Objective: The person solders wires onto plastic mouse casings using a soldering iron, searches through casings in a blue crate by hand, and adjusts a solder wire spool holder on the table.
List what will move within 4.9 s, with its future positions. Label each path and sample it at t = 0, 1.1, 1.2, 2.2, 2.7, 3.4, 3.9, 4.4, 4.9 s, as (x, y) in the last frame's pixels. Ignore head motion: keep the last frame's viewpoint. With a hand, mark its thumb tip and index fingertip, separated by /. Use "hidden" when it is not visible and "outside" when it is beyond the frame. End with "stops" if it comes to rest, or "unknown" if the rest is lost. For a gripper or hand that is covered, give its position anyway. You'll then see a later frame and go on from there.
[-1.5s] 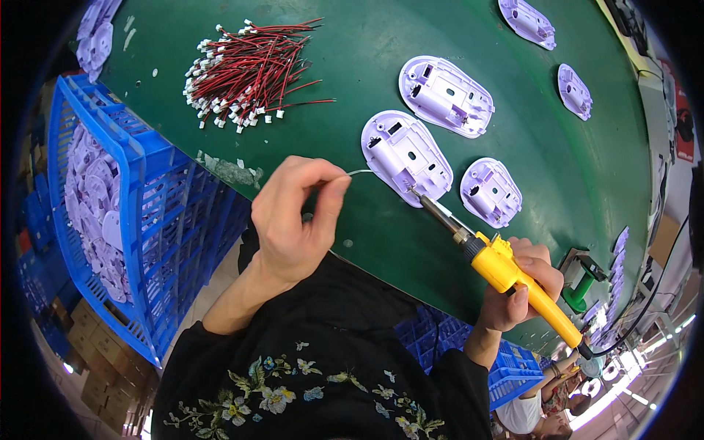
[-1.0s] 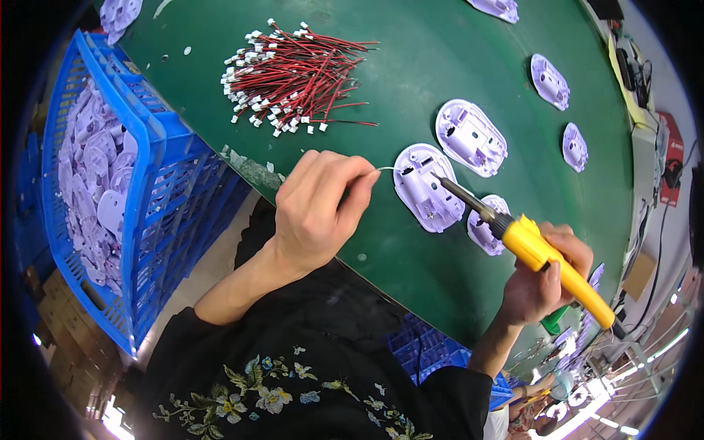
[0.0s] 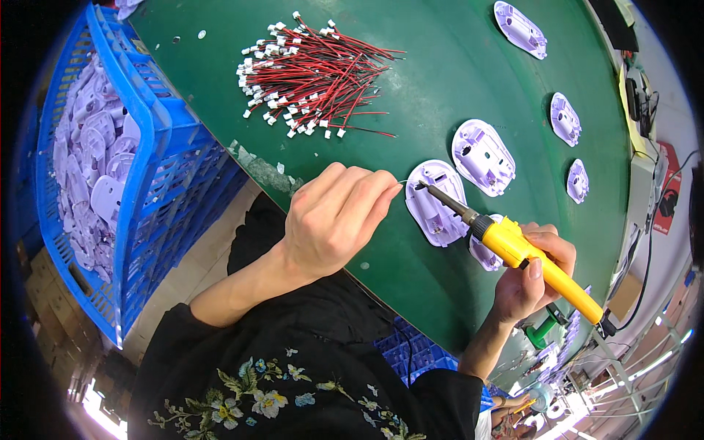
yellow soldering iron: (512, 244) (509, 246) (509, 246) (570, 306) (580, 322) (576, 319) (548, 298) (542, 292) (543, 294)
thin silver solder wire: (404, 181) (397, 189) (397, 189) (471, 170) (506, 220) (479, 206) (521, 247) (521, 234) (519, 236)
lilac plastic mouse casing: (576, 180) (576, 180) (576, 180) (576, 180) (583, 215) (562, 212) (531, 221) stops
left hand: (382, 184)/(385, 181) (381, 189)/(373, 180) (380, 189)/(372, 180) (476, 196)/(483, 169) (573, 217)/(577, 205) (549, 200)/(553, 193) (507, 240)/(518, 239) (510, 227)/(517, 226) unknown
right hand: (530, 264)/(536, 237) (528, 267)/(536, 240) (528, 266)/(536, 240) (579, 327)/(583, 310) (578, 340)/(580, 331) (574, 338)/(579, 327) (556, 313)/(559, 299) (552, 307)/(553, 294) (554, 310)/(555, 296)

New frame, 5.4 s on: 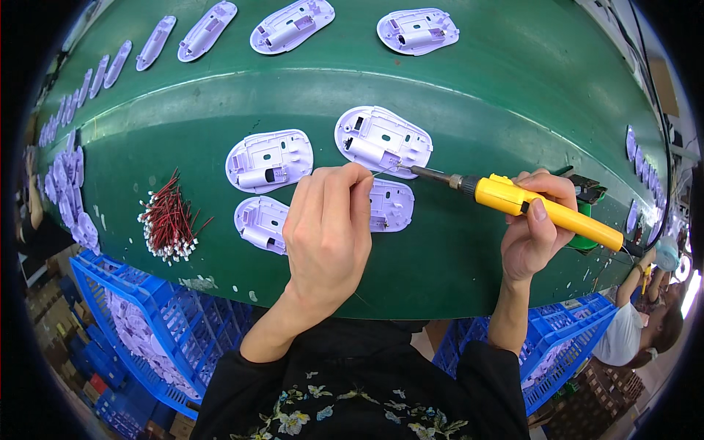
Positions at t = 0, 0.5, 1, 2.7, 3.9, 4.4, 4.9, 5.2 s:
yellow soldering iron: (502, 195) (502, 195) (501, 197) (437, 199) (413, 222) (416, 217) (460, 215) (480, 230)
thin silver solder wire: (381, 173) (383, 173) (385, 171) (335, 149) (342, 150) (242, 204) (194, 230) (163, 233)
red and black wire with white connector: hidden hidden hidden hidden hidden hidden (198, 231) (184, 246)
left hand: (357, 180)/(356, 177) (360, 181)/(360, 177) (362, 181)/(362, 175) (320, 161)/(314, 156) (328, 164)/(323, 157) (236, 211)/(224, 206) (191, 234)/(186, 230) (164, 240)/(161, 239)

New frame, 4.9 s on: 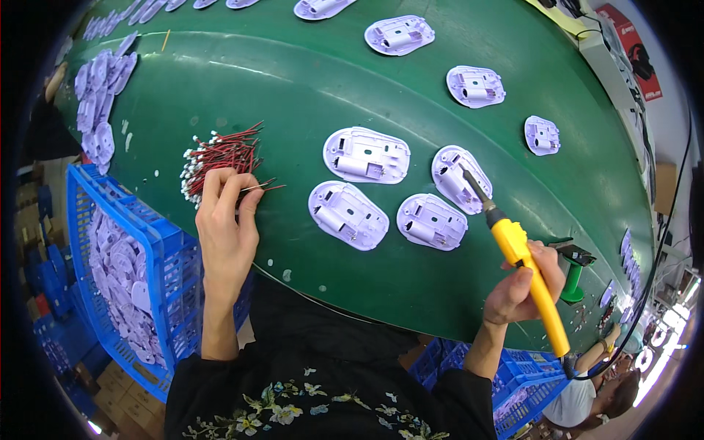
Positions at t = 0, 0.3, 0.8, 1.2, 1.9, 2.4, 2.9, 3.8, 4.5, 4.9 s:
yellow soldering iron: (512, 242) (533, 250) (478, 228) (469, 223) (457, 221) (438, 225) (428, 227) (422, 227) (453, 224) (493, 245)
thin silver solder wire: (257, 186) (226, 175) (280, 212) (250, 226) (300, 225) (303, 220) (301, 221) (304, 220) (303, 218) (331, 243)
red and black wire with white connector: (262, 189) (246, 198) (295, 225) (270, 237) (310, 226) (311, 212) (309, 211) (311, 209) (310, 207) (317, 221)
left hand: (252, 189)/(248, 183) (225, 183)/(221, 181) (280, 224)/(270, 206) (256, 241)/(249, 216) (296, 230)/(290, 219) (301, 213)/(297, 213) (299, 213)/(295, 212) (302, 211)/(297, 211) (300, 211)/(295, 210) (319, 241)/(321, 226)
right hand: (523, 274)/(536, 249) (552, 282)/(556, 246) (512, 262)/(511, 213) (498, 243)/(492, 210) (486, 239)/(481, 208) (464, 235)/(463, 210) (450, 235)/(453, 212) (447, 237)/(451, 212) (478, 234)/(475, 208) (516, 258)/(512, 233)

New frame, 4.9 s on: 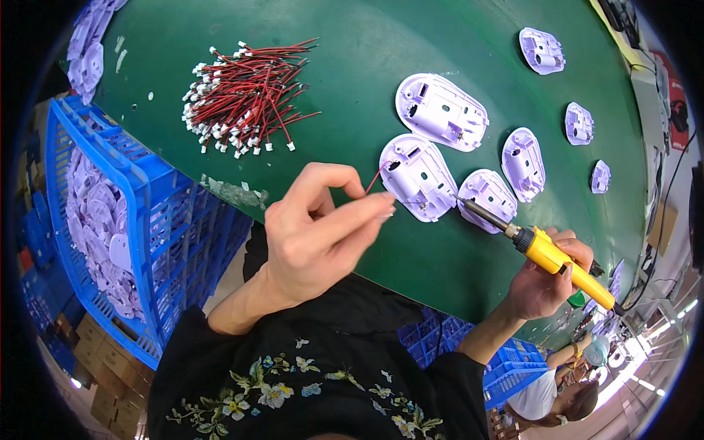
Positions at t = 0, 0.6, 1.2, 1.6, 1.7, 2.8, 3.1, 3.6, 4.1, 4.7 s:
yellow soldering iron: (544, 252) (513, 255) (513, 256) (512, 256) (515, 256) (532, 255) (542, 263) (546, 252) (550, 253) (583, 220)
thin silver solder wire: (385, 214) (389, 219) (385, 221) (385, 222) (384, 222) (374, 223) (372, 231) (184, 331) hidden hidden
lilac plastic mouse casing: (418, 177) (418, 177) (418, 177) (418, 177) (418, 177) (418, 177) (418, 177) (111, 226) (124, 252) (124, 252)
red and black wire with white connector: (371, 185) (371, 192) (370, 195) (370, 194) (370, 194) (368, 192) (371, 201) (104, 273) hidden hidden
left hand: (366, 208)/(379, 194) (377, 216)/(388, 204) (376, 219)/(386, 207) (376, 220)/(386, 208) (375, 219)/(385, 207) (371, 227)/(374, 210) (366, 232)/(370, 221) (84, 288)/(74, 280) (289, 143)/(268, 136) (335, 162)/(322, 158)
right hand: (565, 272)/(561, 245) (536, 269)/(535, 245) stops

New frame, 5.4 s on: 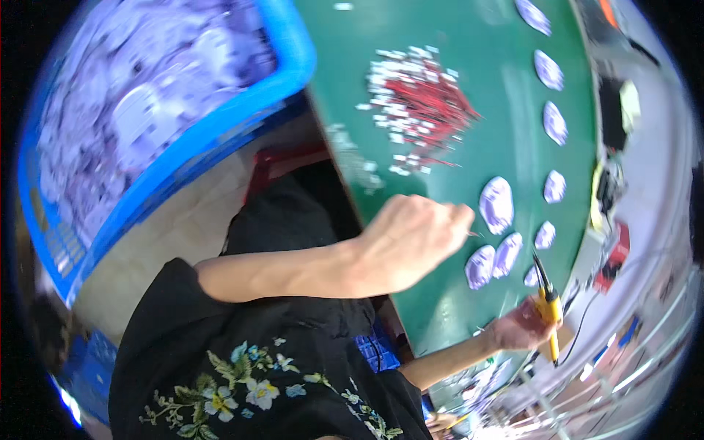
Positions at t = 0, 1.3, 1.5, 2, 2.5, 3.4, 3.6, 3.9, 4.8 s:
yellow soldering iron: (550, 309) (514, 272) (512, 273) (513, 272) (515, 273) (514, 276) (519, 281) (528, 298) (511, 291)
thin silver solder wire: hidden (473, 213) (473, 214) (473, 214) (473, 214) (472, 214) (472, 214) (477, 220) (482, 231)
red and black wire with white connector: (473, 233) (483, 198) (483, 198) (484, 198) (485, 198) (483, 198) (483, 199) (490, 200) (479, 224)
left hand: (459, 234)/(452, 226) (475, 198)/(477, 193) (475, 198)/(477, 193) unknown
right hand: (558, 326)/(558, 307) (526, 291)/(526, 277) (522, 291)/(523, 277) (524, 294)/(525, 279) (525, 293)/(526, 278) (526, 298)/(525, 285) (532, 298)/(529, 287) (539, 317)/(538, 305) (522, 307)/(519, 294)

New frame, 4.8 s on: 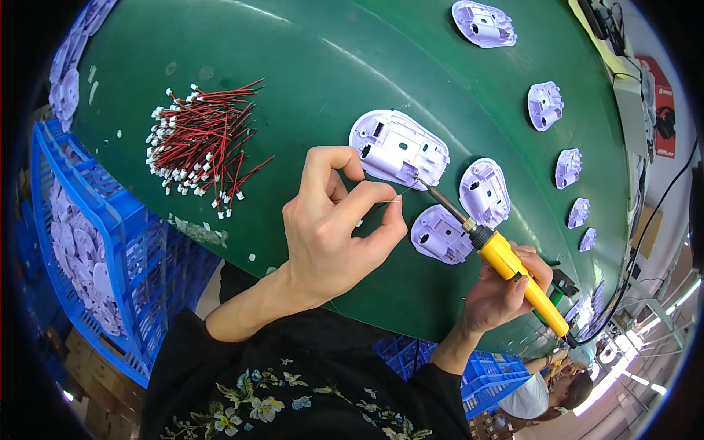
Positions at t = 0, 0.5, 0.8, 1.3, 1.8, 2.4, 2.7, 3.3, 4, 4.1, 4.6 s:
yellow soldering iron: (502, 256) (500, 256) (498, 255) (532, 260) (562, 286) (556, 304) (556, 304) (545, 298) (491, 294) (489, 294) (480, 307)
thin silver solder wire: (391, 201) (391, 199) (389, 200) (387, 196) (312, 257) (233, 320) (228, 189) (264, 204) (381, 265) stops
lilac plastic mouse casing: (399, 148) (399, 148) (399, 148) (399, 148) (401, 232) hidden hidden hidden hidden hidden hidden
red and black wire with white connector: hidden hidden hidden hidden hidden (254, 188) (249, 184) (282, 200) (398, 250) stops
left hand: (382, 205)/(381, 195) (383, 205)/(382, 196) (381, 204)/(380, 196) (380, 199)/(379, 191) (331, 225)/(331, 216) (165, 231)/(143, 221) (241, 192)/(226, 190) (268, 213)/(261, 205) (385, 254)/(386, 252) stops
right hand: (523, 279)/(522, 252) (521, 278)/(520, 251) (519, 279)/(518, 251) (553, 281)/(548, 255) (572, 313)/(572, 286) (565, 327)/(568, 298) (568, 327)/(573, 301) (558, 319)/(559, 294) (513, 317)/(514, 291) (511, 319)/(513, 292) (494, 337)/(505, 307)

